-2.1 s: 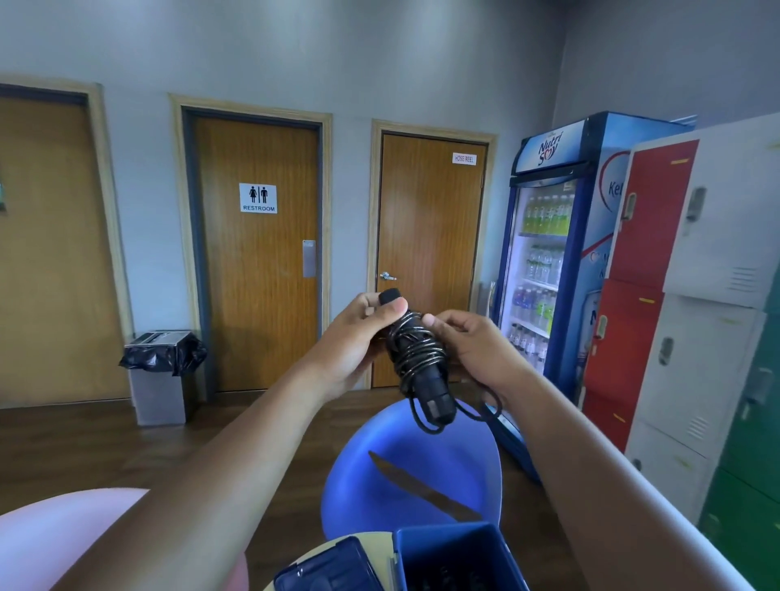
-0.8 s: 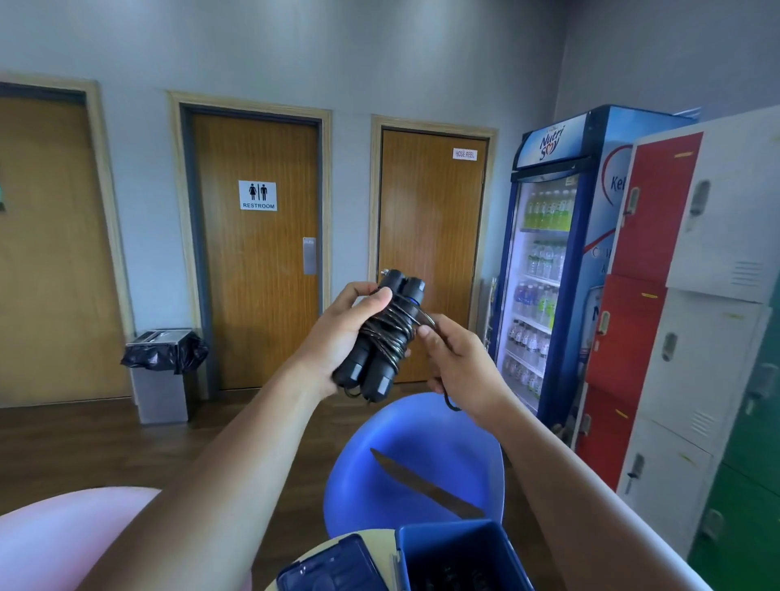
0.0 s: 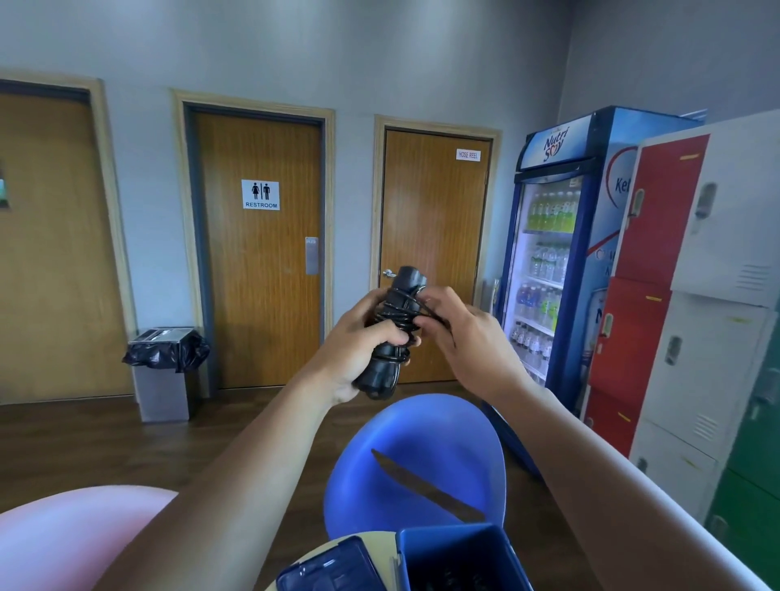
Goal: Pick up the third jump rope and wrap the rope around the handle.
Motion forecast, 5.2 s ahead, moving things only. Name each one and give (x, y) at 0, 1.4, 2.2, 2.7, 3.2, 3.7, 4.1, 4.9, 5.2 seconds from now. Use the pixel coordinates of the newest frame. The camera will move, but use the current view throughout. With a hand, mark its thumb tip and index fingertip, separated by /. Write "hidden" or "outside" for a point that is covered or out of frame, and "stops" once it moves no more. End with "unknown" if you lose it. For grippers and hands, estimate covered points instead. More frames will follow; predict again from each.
black jump rope: (392, 331) (382, 343) (394, 353) (381, 366) (378, 342) (381, 326) (388, 327) (374, 327) (357, 318)
left hand: (406, 339)/(414, 295) (395, 329)/(394, 306) (410, 338)/(395, 323) (392, 343)/(383, 334) (386, 312)/(372, 303) (354, 281)/(374, 273) (363, 286)/(390, 297) (368, 305)/(373, 305) (349, 290)/(360, 292)
right hand: (419, 318)/(418, 300) (429, 309)/(430, 299) (446, 285)/(443, 280) (425, 301)/(420, 303) (407, 317)/(401, 322) (409, 288)/(381, 302) (416, 295)/(393, 313) (416, 301)/(413, 299) (430, 289)/(424, 323)

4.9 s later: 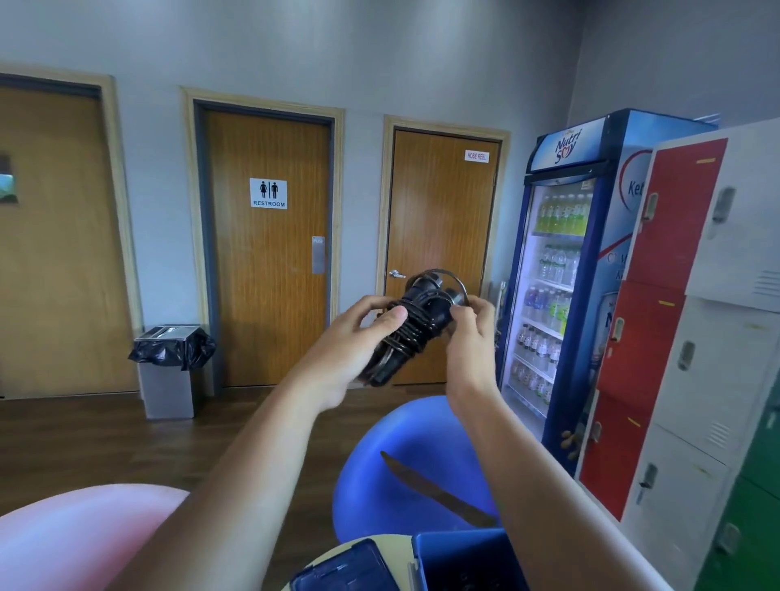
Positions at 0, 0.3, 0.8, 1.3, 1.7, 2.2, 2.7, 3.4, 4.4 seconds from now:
black jump rope: (408, 329) (392, 319) (387, 314) (390, 316) (398, 323) (402, 326) (408, 326) (404, 336) (411, 349)
left hand: (406, 307)/(408, 306) (387, 291)/(395, 293) (369, 292)/(380, 291) (370, 299)/(381, 292) (378, 306)/(390, 300) (392, 305)/(406, 304) (381, 287)/(388, 307) (361, 307)/(366, 330) (405, 385)/(421, 315)
right hand: (451, 303)/(447, 301) (467, 291)/(459, 325) (442, 317)/(429, 322) (437, 313)/(438, 305) (446, 332)/(432, 326) (456, 287)/(463, 319) (467, 283)/(436, 302) (464, 295)/(445, 321) (448, 336)/(420, 338)

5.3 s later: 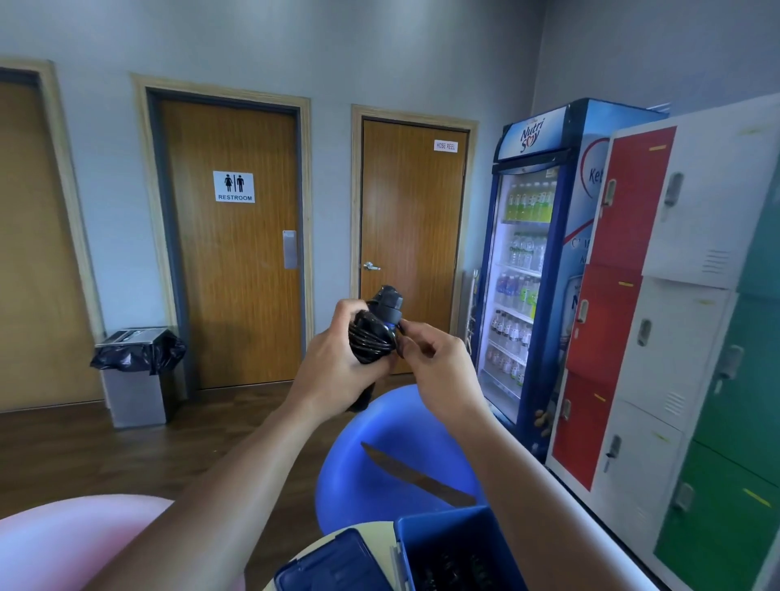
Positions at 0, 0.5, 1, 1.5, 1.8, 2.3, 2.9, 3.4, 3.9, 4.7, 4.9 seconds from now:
black jump rope: (373, 338) (369, 326) (377, 322) (382, 323) (381, 319) (401, 336) (396, 324) (379, 342) (367, 359) (415, 422) (434, 426)
left hand: (396, 356)/(372, 317) (393, 354)/(370, 285) (399, 342)/(375, 280) (398, 350)/(384, 302) (395, 344)/(376, 316) (404, 364)/(401, 322) (355, 279)/(359, 319) (339, 296)/(351, 336) (319, 337)/(340, 347) (406, 373)/(417, 389) (421, 382)/(431, 397)
right hand: (402, 335)/(387, 320) (406, 352)/(383, 320) (380, 307)/(400, 347) (389, 307)/(404, 343) (404, 299)/(415, 351) (424, 288)/(409, 306) (449, 286)/(439, 313) (440, 317)/(450, 346) (429, 354)/(405, 369) (435, 375)/(418, 392) (447, 383)/(432, 401)

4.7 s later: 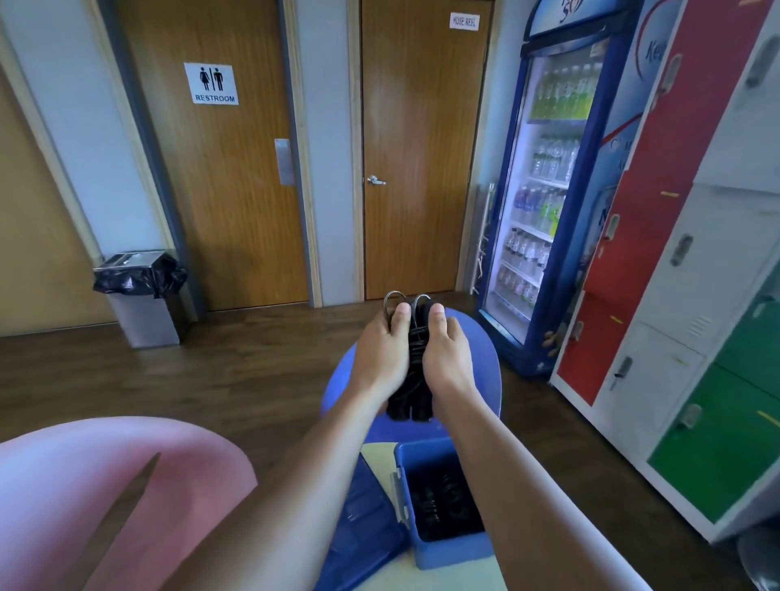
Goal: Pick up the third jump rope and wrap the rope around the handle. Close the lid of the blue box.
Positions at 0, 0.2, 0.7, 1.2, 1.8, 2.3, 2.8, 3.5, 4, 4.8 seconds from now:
black jump rope: (413, 361) (437, 362) (437, 448) (448, 503) (444, 493) (444, 493) (444, 493) (444, 493) (444, 493) hidden
blue plastic box lid: (360, 526) (360, 526) (360, 526) (360, 526) (360, 526) (343, 484) (333, 496) (372, 391) (467, 397) (489, 458)
left hand: (402, 303)/(416, 321) (423, 313)/(435, 329) (447, 416)/(424, 418) (443, 470)/(424, 477) (403, 459)/(407, 467) (302, 519)/(292, 521) (294, 529)/(297, 535) (318, 439)/(312, 432) (386, 426)/(378, 432) (408, 488)/(396, 485)
right hand: (439, 305)/(417, 325) (454, 313)/(436, 334) (469, 400)/(465, 420) (515, 471)/(508, 457) (466, 446)/(465, 448) (352, 449)/(349, 451) (358, 470)/(371, 468) (409, 380)/(403, 392) (491, 417)/(480, 405) (516, 466)/(518, 466)

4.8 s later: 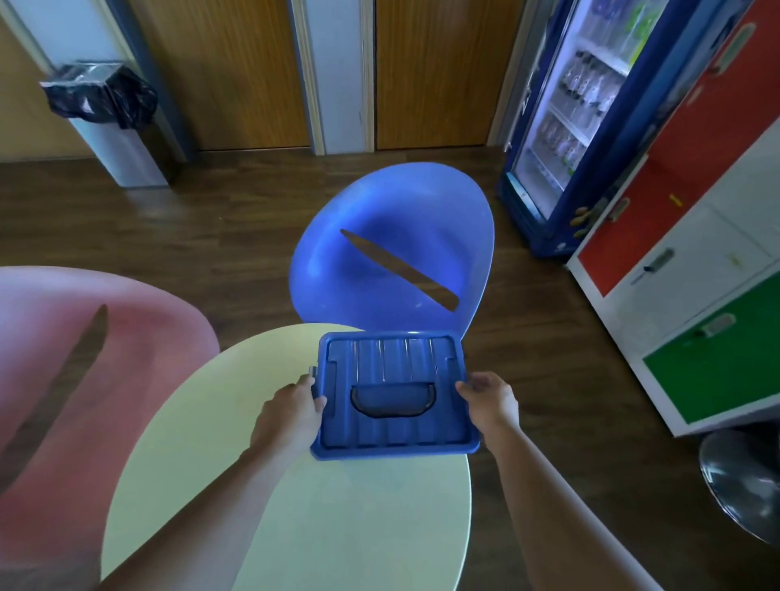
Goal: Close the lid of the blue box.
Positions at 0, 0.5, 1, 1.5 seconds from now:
left hand: (319, 391)/(311, 384) (322, 396)/(316, 399) (319, 386)/(310, 398) (329, 388)/(308, 397)

